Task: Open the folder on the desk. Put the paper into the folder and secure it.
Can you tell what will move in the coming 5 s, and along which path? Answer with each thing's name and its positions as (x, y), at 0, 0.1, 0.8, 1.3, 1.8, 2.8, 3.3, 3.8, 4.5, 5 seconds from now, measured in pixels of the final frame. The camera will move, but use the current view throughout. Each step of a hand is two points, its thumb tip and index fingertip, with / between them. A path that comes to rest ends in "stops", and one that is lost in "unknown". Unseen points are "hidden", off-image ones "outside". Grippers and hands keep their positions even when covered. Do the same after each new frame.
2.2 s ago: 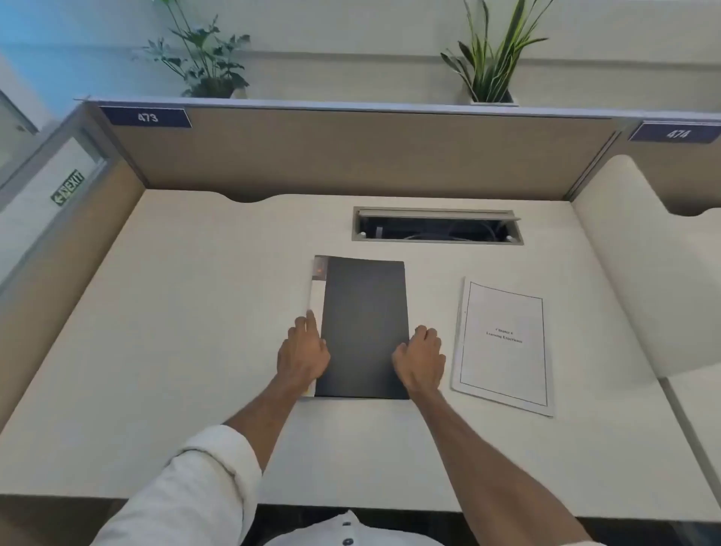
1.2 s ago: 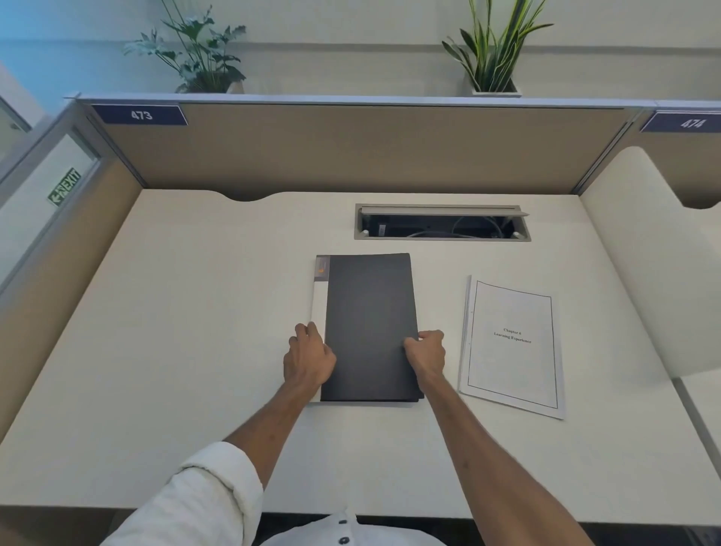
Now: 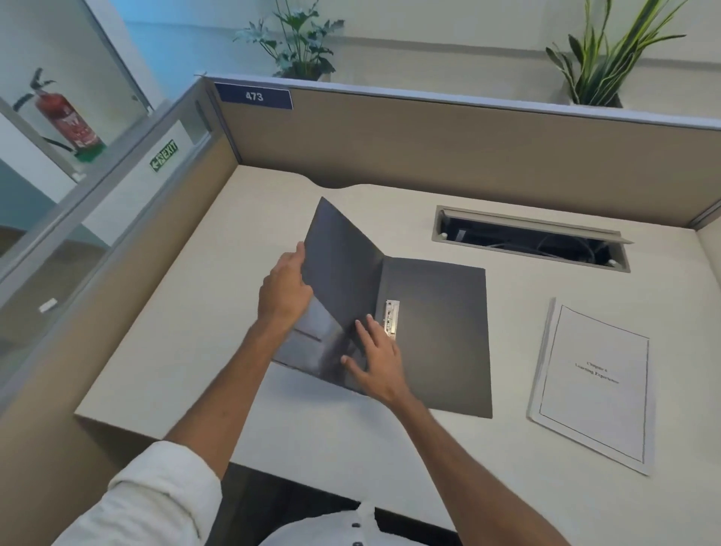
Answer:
left hand: (297, 278)/(300, 241) (294, 292)/(285, 252) (313, 320)/(292, 294) (383, 325)/(373, 291) (390, 327)/(375, 295) (391, 288)/(389, 289) (390, 299)/(392, 274) (434, 301)/(431, 276) (559, 357)/(546, 333) (551, 368)/(545, 342)
right hand: (345, 354)/(361, 319) (344, 357)/(360, 323) (349, 357)/(359, 328) (428, 344)/(443, 309) (430, 345)/(443, 313) (431, 345)/(444, 314) (431, 345)/(444, 315) (476, 341)/(488, 310) (652, 404)/(666, 393) (642, 397)/(652, 405)

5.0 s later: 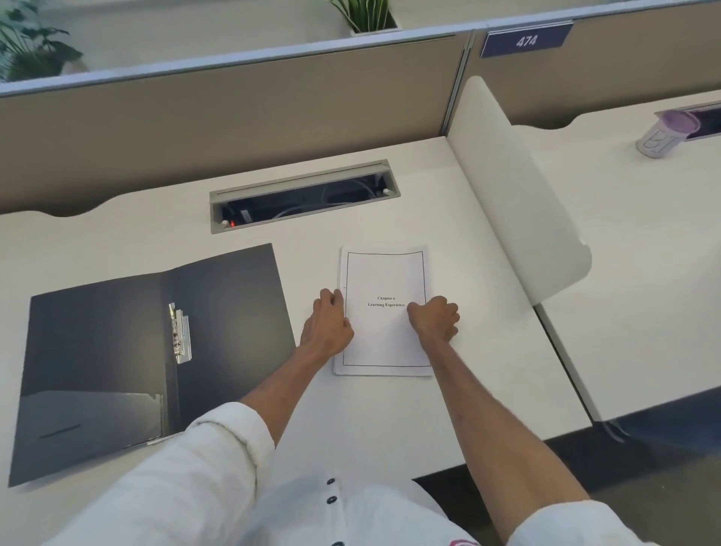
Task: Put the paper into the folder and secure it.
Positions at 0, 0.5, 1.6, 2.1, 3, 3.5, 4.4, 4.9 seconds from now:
stack of white printed paper: (384, 310) (383, 301) (237, 324) (227, 328) (227, 328) (228, 327) (223, 327) (230, 324)
left hand: (340, 320)/(334, 296) (328, 308)/(324, 293) (160, 376)/(179, 361) (166, 372)/(175, 362) (176, 375)/(181, 376) (178, 376)/(179, 361) (213, 401)/(185, 342) (221, 400)/(196, 341)
right hand: (417, 310)/(431, 311) (421, 298)/(423, 290) (269, 319)/(268, 312) (255, 313)/(268, 312) (266, 316)/(276, 303) (263, 318)/(276, 304) (225, 284)/(223, 268) (213, 276)/(209, 266)

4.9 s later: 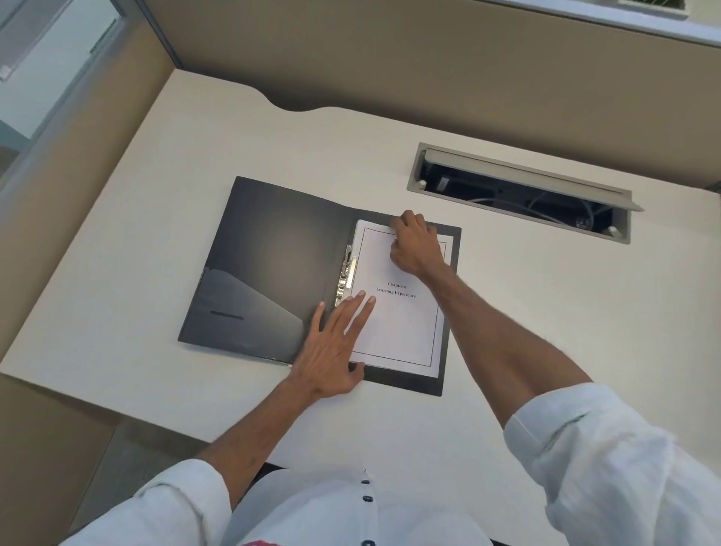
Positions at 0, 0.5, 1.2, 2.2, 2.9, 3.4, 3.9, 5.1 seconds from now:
left hand: (364, 365)/(369, 301) (363, 367)/(369, 306) (347, 325)/(327, 300) (349, 345)/(336, 318) (336, 282)/(333, 250) (332, 267)/(348, 240) (338, 271)/(341, 269) (341, 299)/(318, 257)
right hand: (404, 241)/(399, 227) (404, 240)/(399, 225) (447, 287)/(451, 270) (439, 307)/(447, 294) (383, 306)/(391, 271) stops

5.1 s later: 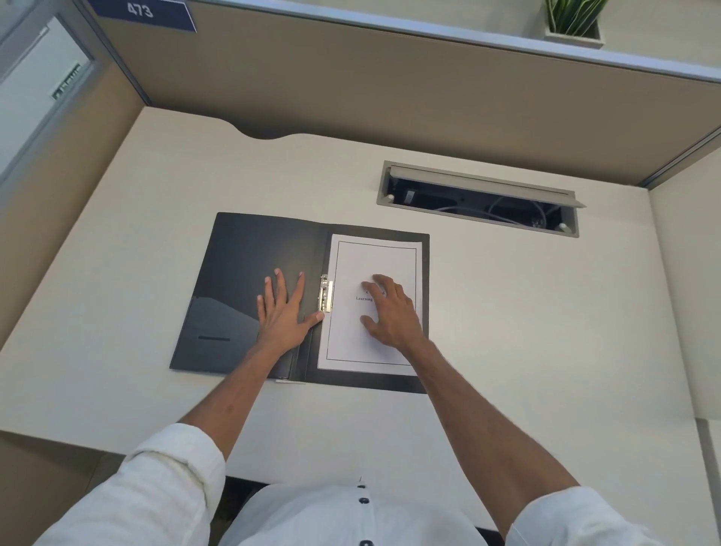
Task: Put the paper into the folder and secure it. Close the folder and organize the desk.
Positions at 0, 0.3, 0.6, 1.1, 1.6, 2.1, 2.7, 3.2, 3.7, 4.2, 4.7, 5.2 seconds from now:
dark gray clip folder: (314, 302) (314, 302) (314, 302) (307, 302) (303, 307) (371, 305) (378, 307) (376, 307) (322, 284) (314, 235) (323, 204) (325, 198)
left hand: (323, 309)/(298, 272) (282, 305)/(264, 276) (225, 311)/(198, 287) (177, 303)/(183, 288) (233, 285)/(253, 271) (352, 314)/(363, 284) (347, 332)/(352, 297) (354, 349)/(354, 308) (300, 326)/(298, 286) (287, 267)/(290, 233) (294, 225)/(298, 198) (297, 219)/(301, 192)
right hand: (364, 315)/(368, 282) (359, 315)/(361, 281) (303, 328)/(297, 292) (263, 339)/(266, 293) (275, 300)/(284, 277) (417, 265)/(387, 272) (423, 337)/(424, 314) (385, 343)/(393, 307) (328, 318)/(338, 281) (314, 263)/(327, 232) (320, 229)/(334, 201) (322, 222)/(336, 194)

